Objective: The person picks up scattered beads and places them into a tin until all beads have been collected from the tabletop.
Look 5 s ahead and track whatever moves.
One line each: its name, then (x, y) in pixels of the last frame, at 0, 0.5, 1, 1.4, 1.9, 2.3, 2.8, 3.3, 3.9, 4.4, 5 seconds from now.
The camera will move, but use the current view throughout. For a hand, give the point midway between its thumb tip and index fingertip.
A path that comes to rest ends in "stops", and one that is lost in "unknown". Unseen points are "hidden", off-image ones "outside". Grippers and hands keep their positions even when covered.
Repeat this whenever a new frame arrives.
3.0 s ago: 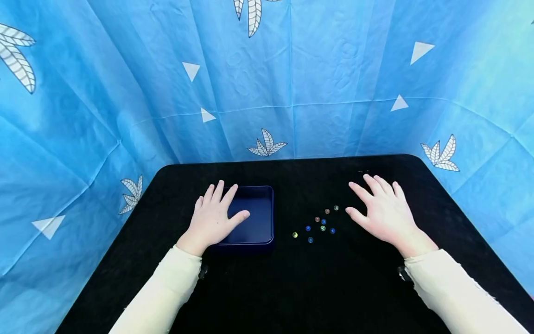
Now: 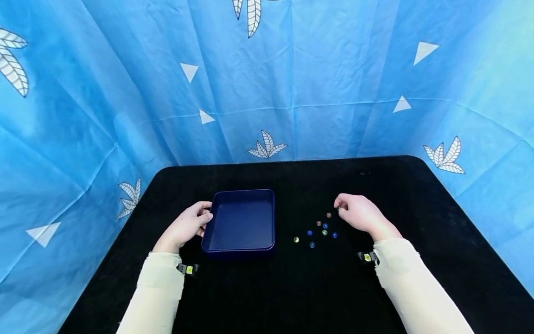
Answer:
green glass marble: (339, 209) (333, 205) (320, 208) (306, 211) (294, 212) (283, 214) (272, 218) (257, 220) (244, 217) (224, 242) (224, 242)
right hand: (336, 209) (330, 204) (318, 209) (304, 211) (292, 211) (283, 212) (271, 215) (258, 217) (247, 213) (249, 211) (260, 208)

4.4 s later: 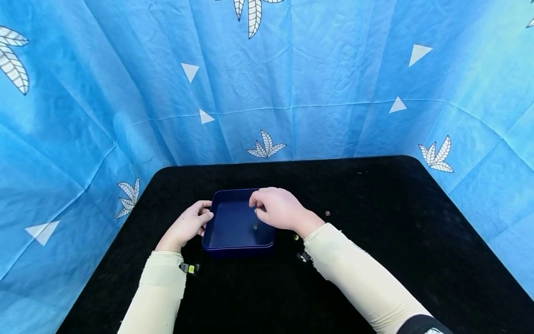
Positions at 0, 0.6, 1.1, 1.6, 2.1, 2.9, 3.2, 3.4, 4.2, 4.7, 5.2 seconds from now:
right hand: (250, 209) (261, 206) (276, 204) (294, 205) (311, 205) (324, 206) (324, 209) (323, 210) (323, 212) (325, 214) (326, 216)

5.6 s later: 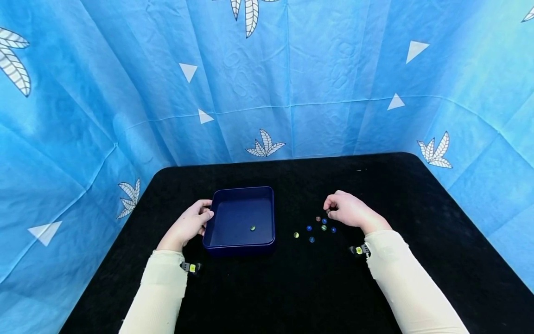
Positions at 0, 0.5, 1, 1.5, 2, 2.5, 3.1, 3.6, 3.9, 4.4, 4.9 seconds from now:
red glass marble: (329, 211) (330, 207) (331, 204) (329, 200) (318, 199) (301, 197) (284, 198) (264, 201) (253, 204) (245, 208) (247, 207)
right hand: (325, 214) (327, 210) (327, 206) (324, 201) (314, 200) (298, 198) (280, 200) (261, 204) (251, 207) (241, 212) (243, 210)

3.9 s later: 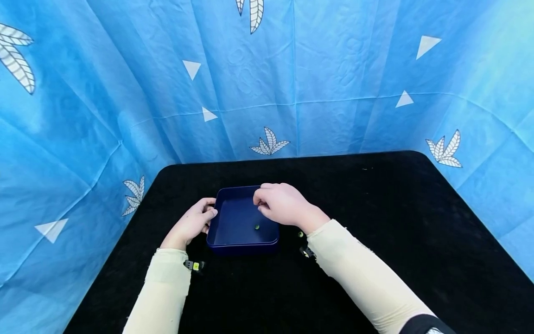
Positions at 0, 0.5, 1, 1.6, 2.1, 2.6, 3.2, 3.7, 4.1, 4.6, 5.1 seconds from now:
red glass marble: (259, 205) (250, 209) (253, 208) (268, 222) stops
right hand: (255, 206) (245, 211) (247, 209) (257, 206) (282, 205) (308, 203) (318, 210) (318, 217) stops

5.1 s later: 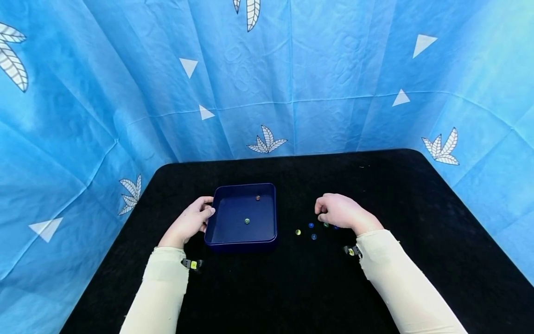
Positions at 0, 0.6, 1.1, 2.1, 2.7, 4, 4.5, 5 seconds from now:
red glass marble: (320, 214) (320, 213) (319, 210) (314, 205) (306, 201) (268, 199) (256, 199) (244, 195)
right hand: (316, 218) (316, 217) (315, 213) (309, 207) (302, 203) (264, 199) (251, 200) (240, 195)

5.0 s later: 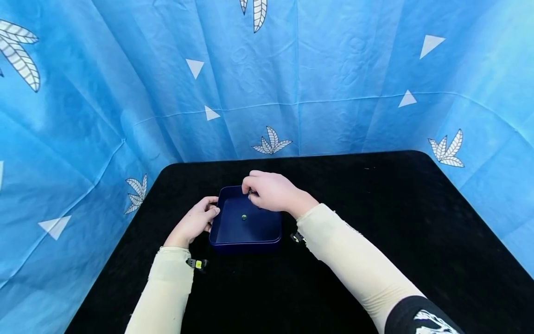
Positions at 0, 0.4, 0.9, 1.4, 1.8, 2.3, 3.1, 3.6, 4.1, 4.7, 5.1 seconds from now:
red glass marble: (249, 194) (249, 207) stops
blue glass marble: (316, 227) (316, 227) (316, 227) (316, 227) (316, 227) (316, 227) (316, 227) (316, 227) (315, 225) (316, 220) (315, 215)
right hand: (245, 195) (245, 193) (256, 193) (277, 196) (301, 202) (310, 207) (312, 218) (312, 227) (313, 229) (315, 221) (314, 217)

